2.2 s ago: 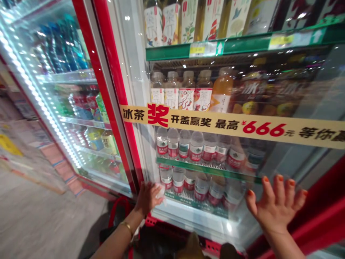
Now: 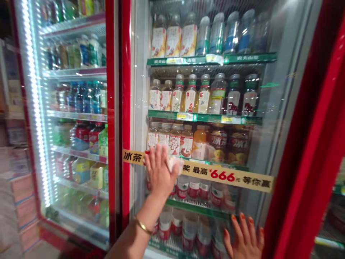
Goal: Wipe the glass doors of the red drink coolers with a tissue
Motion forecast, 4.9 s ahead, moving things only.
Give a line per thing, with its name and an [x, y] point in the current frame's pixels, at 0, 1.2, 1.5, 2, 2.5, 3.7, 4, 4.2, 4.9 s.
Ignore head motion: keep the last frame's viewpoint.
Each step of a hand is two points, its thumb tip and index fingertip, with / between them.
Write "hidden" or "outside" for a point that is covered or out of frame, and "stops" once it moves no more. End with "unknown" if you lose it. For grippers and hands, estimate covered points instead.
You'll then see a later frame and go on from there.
white tissue: [171, 164] [182, 171] [204, 165] [216, 173] [237, 143] [205, 188] [270, 169] [207, 171] [241, 174]
left hand: [175, 165]/[163, 149] [187, 174]/[184, 155] [209, 172]/[206, 149] [181, 188]/[184, 167] [172, 128]/[168, 108] [171, 130]/[168, 109] [154, 175]/[158, 159] [151, 188]/[154, 172] [151, 189]/[155, 173]
right hand: [226, 227]/[233, 218] [220, 193]/[231, 180] [220, 193]/[232, 181] [201, 191]/[213, 169] [212, 153]/[226, 131] [191, 206]/[189, 182] [232, 174]/[251, 154] [188, 194]/[188, 171] [215, 192]/[219, 167]

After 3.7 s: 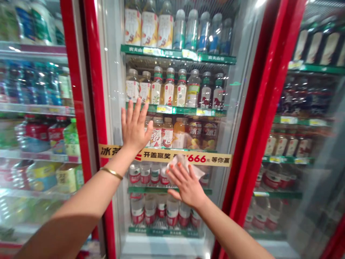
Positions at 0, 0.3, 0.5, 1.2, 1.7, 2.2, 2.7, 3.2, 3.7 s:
white tissue: [183, 170] [228, 149] [185, 157] [210, 156] [222, 162] [221, 162] [218, 155] [204, 162] [191, 167]
left hand: [152, 122]/[148, 102] [136, 167]/[139, 152] [134, 180]/[136, 164] [134, 181]/[137, 165] [136, 179]/[135, 167] [136, 178]/[134, 167] [134, 178]/[134, 167] stops
right hand: [172, 187]/[169, 168] [204, 157]/[217, 139] [169, 178]/[169, 159] [191, 173]/[195, 153] [199, 172]/[205, 158] [199, 168]/[210, 155] [194, 162]/[204, 148] [187, 174]/[191, 159] [176, 182]/[174, 166]

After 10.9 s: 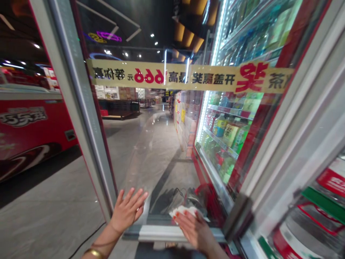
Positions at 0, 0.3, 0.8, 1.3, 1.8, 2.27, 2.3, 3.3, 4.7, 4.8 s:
white tissue: [202, 195] [204, 190] [155, 173] [131, 185] [150, 156] [146, 144] [155, 149] [163, 134] [187, 124] [148, 96]
red-framed glass cooler door with yellow banner: [186, 25] [186, 25] [186, 25] [174, 25] [192, 23] stops
left hand: [144, 203]/[147, 195] [145, 203]/[147, 196] [146, 200]/[139, 191] [130, 210]/[119, 198] [156, 166]/[144, 156] [161, 153]/[147, 135] [163, 158]/[157, 142] [175, 149]/[185, 127] [193, 139]/[210, 117] [165, 116]/[177, 94]

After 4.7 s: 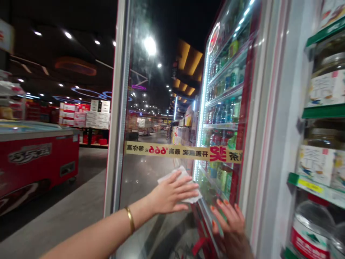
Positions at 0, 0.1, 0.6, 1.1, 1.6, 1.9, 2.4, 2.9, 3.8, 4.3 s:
white tissue: [181, 185] [155, 165] [136, 197] [137, 202] [149, 147] [164, 169] [157, 151] [154, 112] [144, 105] [183, 113]
left hand: [185, 198]/[196, 182] [165, 179]/[174, 166] [148, 204]/[158, 194] [146, 211]/[153, 199] [167, 164]/[172, 149] [173, 179]/[182, 164] [164, 157]/[175, 148] [166, 129]/[173, 115] [163, 124]/[168, 111] [193, 127]/[201, 112]
right hand: [216, 218]/[212, 205] [217, 197]/[217, 184] [213, 184]/[219, 169] [211, 188]/[213, 173] [206, 177]/[211, 162] [192, 154]/[194, 139] [199, 149]/[200, 132] [205, 141]/[209, 123] [204, 142]/[208, 124] [214, 142]/[219, 126]

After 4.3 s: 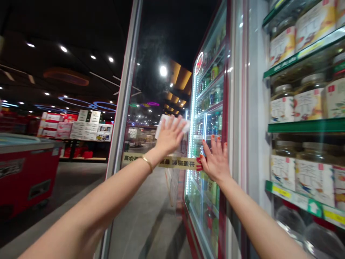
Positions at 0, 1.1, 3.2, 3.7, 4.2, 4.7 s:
white tissue: [172, 127] [191, 151] [227, 256] [187, 150] [212, 128] [168, 113]
left hand: [182, 141]/[188, 127] [183, 150]/[191, 132] [155, 159]/[161, 143] [142, 164]/[152, 149] [146, 188]/[145, 167] [137, 191]/[138, 176]
right hand: [201, 155]/[204, 140] [205, 149]/[207, 133] [223, 222]/[223, 210] [174, 165]/[178, 144] [193, 137]/[197, 121] [155, 131]/[156, 114]

